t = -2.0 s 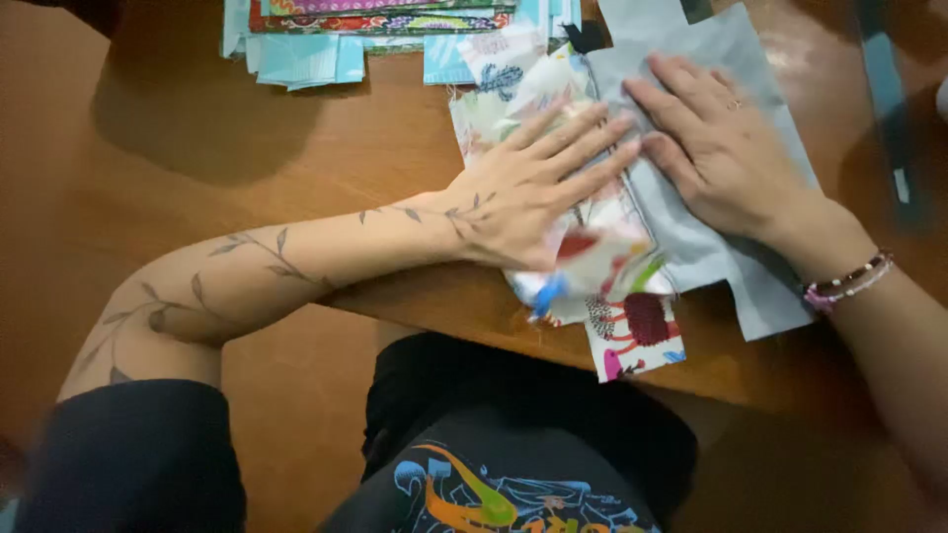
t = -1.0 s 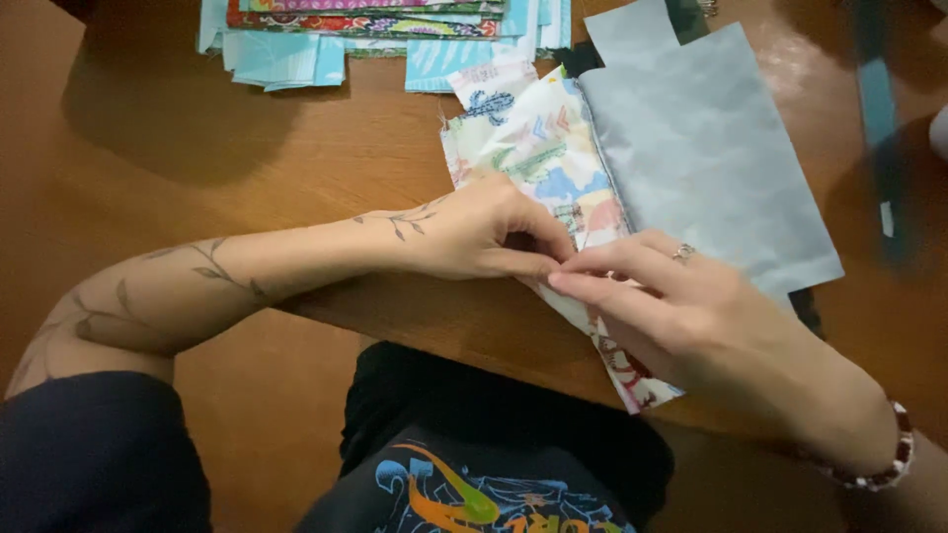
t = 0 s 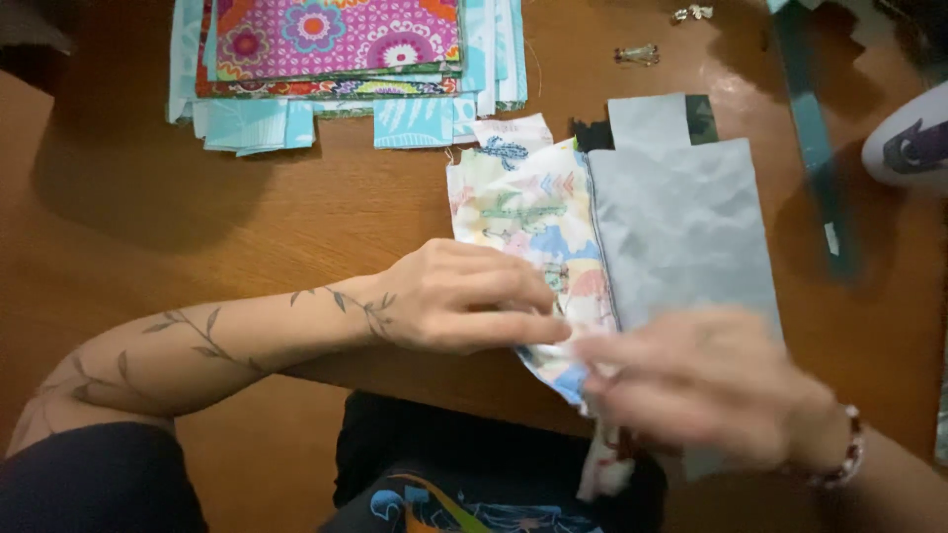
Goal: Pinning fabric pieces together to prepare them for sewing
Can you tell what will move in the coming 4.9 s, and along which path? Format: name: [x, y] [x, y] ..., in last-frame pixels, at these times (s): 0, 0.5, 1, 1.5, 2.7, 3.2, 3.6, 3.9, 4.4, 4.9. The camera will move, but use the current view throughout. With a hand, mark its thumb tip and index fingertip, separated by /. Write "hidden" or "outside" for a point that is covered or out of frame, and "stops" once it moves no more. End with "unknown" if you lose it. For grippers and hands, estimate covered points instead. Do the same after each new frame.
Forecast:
sewn cactus-print and gray fabric piece: [607, 274] [597, 271] [611, 258] [617, 254] [635, 276] [595, 309] [596, 330] [598, 323] [607, 302] [606, 290]
left hand: [528, 326]/[563, 326] [532, 363]/[516, 356] [524, 352]/[523, 347] [528, 349]/[528, 346] [528, 337]/[523, 338] [413, 340]/[476, 355] [488, 337]/[503, 341] [521, 284]/[537, 261] [550, 339]/[565, 239] [548, 345]/[579, 244]
right hand: [608, 402]/[583, 352] [754, 3]/outside [754, 3]/outside outside [746, 240]/[788, 230] [738, 295]/[748, 311] [736, 280]/[759, 254] [563, 312]/[552, 264] [528, 327]/[535, 233] [574, 219]/[589, 166]

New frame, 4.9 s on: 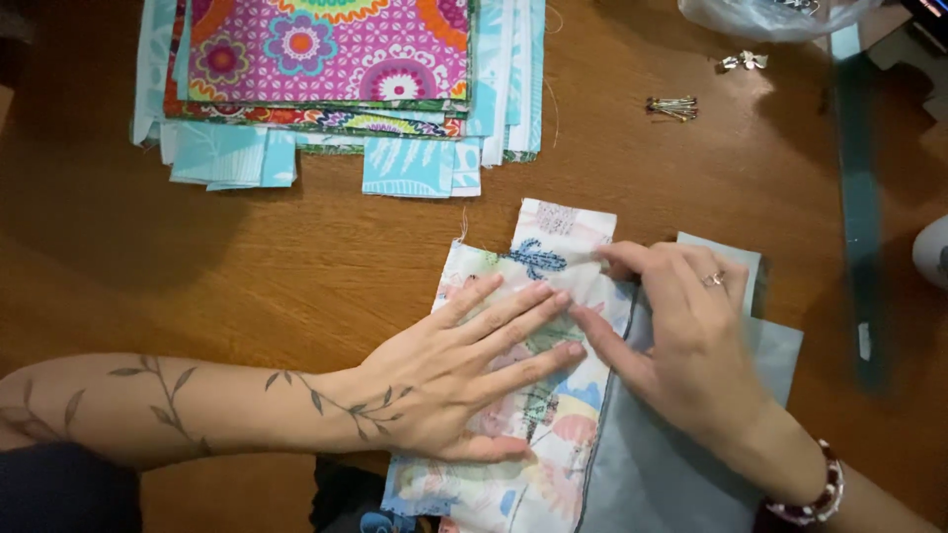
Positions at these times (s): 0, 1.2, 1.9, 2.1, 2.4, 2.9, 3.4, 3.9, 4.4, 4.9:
sewn cactus-print and gray fabric piece: [604, 407] [600, 441] [595, 433] [597, 435] [595, 431] [589, 437] [590, 445] [589, 451] stops
left hand: [533, 457]/[581, 348] [534, 448]/[565, 328] [509, 497]/[578, 357] [514, 492]/[574, 343] [524, 427]/[557, 310] [505, 483]/[568, 336] [499, 491]/[550, 307] [506, 497]/[581, 366] [504, 498]/[564, 350] [554, 369]/[598, 283]
right hand: [578, 309]/[603, 254] [601, 283]/[627, 241] [524, 421]/[586, 266] [525, 430]/[588, 266] [534, 445]/[584, 267] [514, 438]/[555, 274] [526, 428]/[590, 261] [533, 436]/[597, 260] [532, 437]/[599, 259] [529, 438]/[605, 262]

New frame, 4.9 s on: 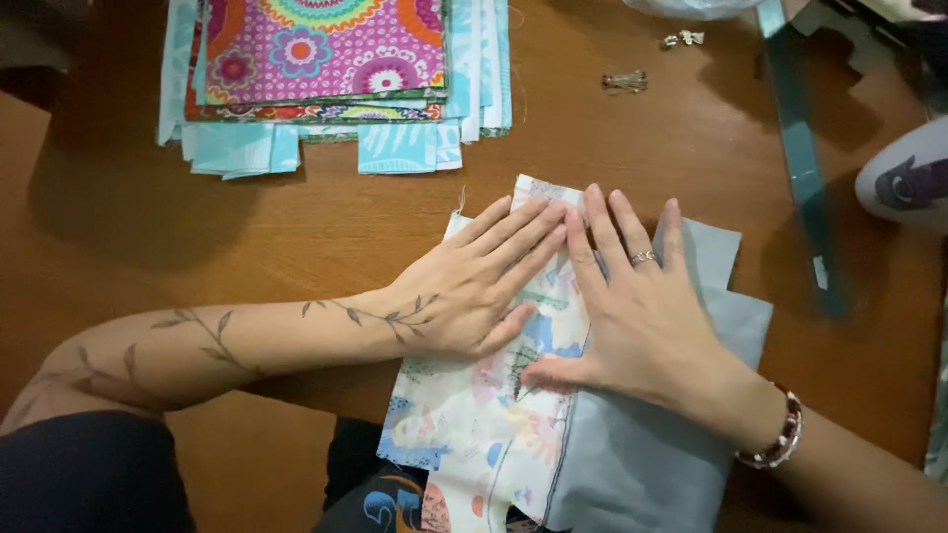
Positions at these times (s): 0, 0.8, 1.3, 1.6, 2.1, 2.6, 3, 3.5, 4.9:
red-headed sewing pin: hidden hidden [604, 124] [582, 189] [596, 205] [580, 197] [575, 202] [568, 199] [561, 200]
right hand: [522, 380]/[573, 209] [627, 89]/[634, 84] [614, 124]/[617, 121] [591, 185]/[594, 183] [612, 210]/[611, 207] [602, 198]/[597, 199] [593, 209]/[588, 204] [582, 212]/[578, 209] [572, 202]/[569, 202]

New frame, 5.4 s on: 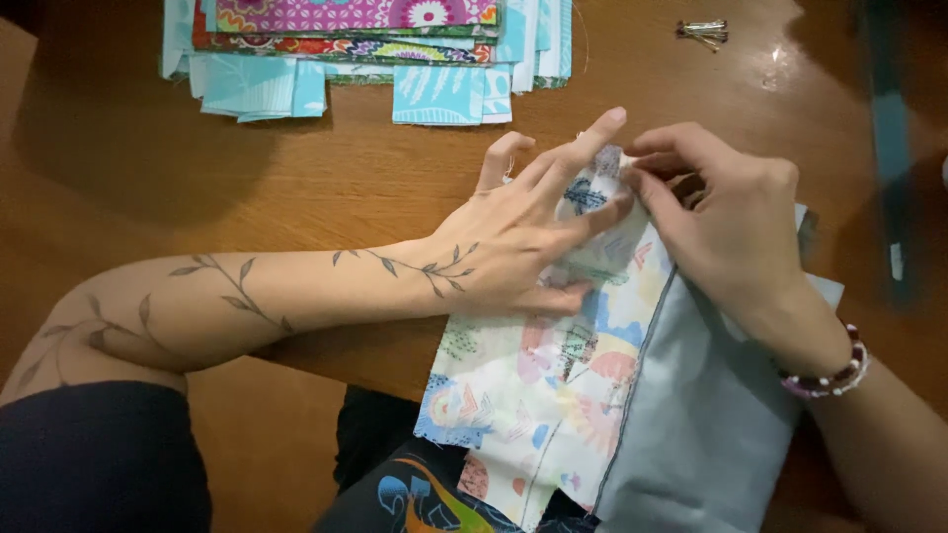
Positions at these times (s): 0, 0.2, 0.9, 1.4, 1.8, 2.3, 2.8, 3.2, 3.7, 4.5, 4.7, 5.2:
sewn cactus-print and gray fabric piece: [637, 370] [637, 370] [639, 368] [638, 371] [635, 364] [599, 344] [587, 333] [575, 335] [562, 339] [551, 341] stops
red-headed sewing pin: [621, 170] [619, 168] [626, 168] [631, 170] hidden hidden hidden hidden [579, 135] stops
yellow-headed sewing pin: hidden hidden hidden hidden hidden [719, 50] [785, 241] [772, 269] [747, 299] [737, 293] stops
left hand: [586, 290]/[635, 202] [584, 293]/[630, 209] [596, 293]/[630, 200] [594, 323]/[637, 189] [587, 326]/[641, 188] [562, 303]/[616, 174] [639, 260]/[654, 223] [662, 289]/[640, 256] [664, 367]/[705, 264] [633, 384]/[698, 270] [626, 390]/[699, 272] [627, 392]/[702, 272]
right hand: [630, 172]/[631, 149] [641, 174]/[637, 167] [673, 178]/[644, 168] [659, 181]/[651, 174] [706, 71]/[744, 49] [736, 60]/[732, 47] [803, 248]/[792, 245] [790, 271]/[782, 277] [761, 307]/[755, 312] [753, 304]/[750, 298] [757, 303]/[751, 302] [753, 295]/[751, 295]

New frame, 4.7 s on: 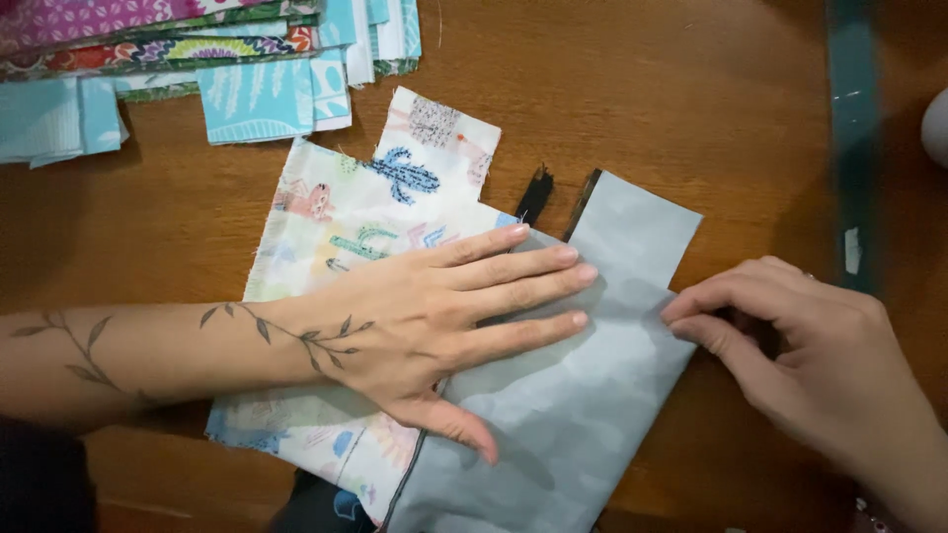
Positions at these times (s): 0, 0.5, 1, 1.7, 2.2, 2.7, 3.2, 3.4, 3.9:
yellow-headed sewing pin: [655, 317] [652, 310] [656, 311] [588, 313] [634, 272] [648, 269] [641, 278] [629, 269] [637, 248]
left hand: [492, 465]/[585, 315] [500, 460]/[590, 313] [508, 435]/[595, 329] [494, 438]/[583, 334] [507, 473]/[579, 332] [608, 368]/[578, 300] [601, 372]/[576, 295] [598, 374]/[579, 292] [600, 371]/[589, 288]
right hand: [677, 327]/[671, 326] [672, 320]/[670, 319] [672, 317]/[672, 307] [615, 309]/[604, 309] [666, 261]/[656, 267] [668, 247]/[676, 255] [655, 252]/[663, 257] [646, 250]/[647, 250] [659, 232]/[665, 236]

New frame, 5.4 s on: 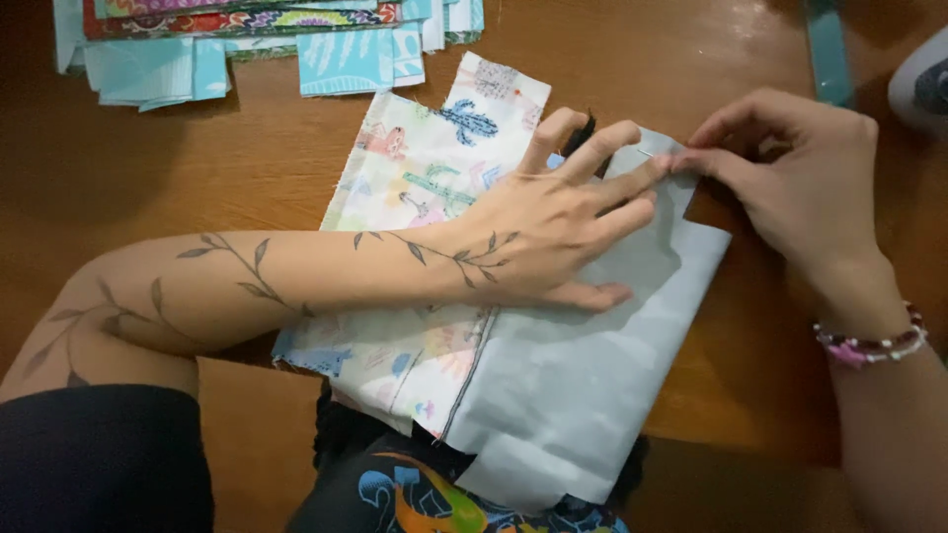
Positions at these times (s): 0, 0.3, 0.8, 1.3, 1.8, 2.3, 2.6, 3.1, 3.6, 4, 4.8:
sewn cactus-print and gray fabric piece: [496, 301] [494, 297] [512, 277] [443, 329] [458, 261] [456, 259] [458, 255] [446, 202] [443, 198] [449, 203] [448, 232]
yellow-headed sewing pin: [655, 155] hidden hidden hidden hidden [305, 375] stops
left hand: [628, 293]/[617, 216] [637, 309]/[631, 222] [585, 389]/[645, 413] [502, 512]/[482, 500] [522, 289]/[537, 277] [542, 291]/[594, 175] [534, 347]/[589, 158] [525, 319]/[574, 111] [533, 262]/[562, 104] [587, 219]/[580, 59] [583, 253]/[588, 84]
right hand: [670, 149]/[697, 150] [693, 156]/[702, 122] [781, 145]/[741, 128] [564, 279]/[539, 244] [593, 281]/[603, 214] [554, 290]/[600, 167] [571, 295]/[599, 154] [577, 194]/[560, 180] [486, 461]/[442, 360] [489, 446]/[438, 369] outside

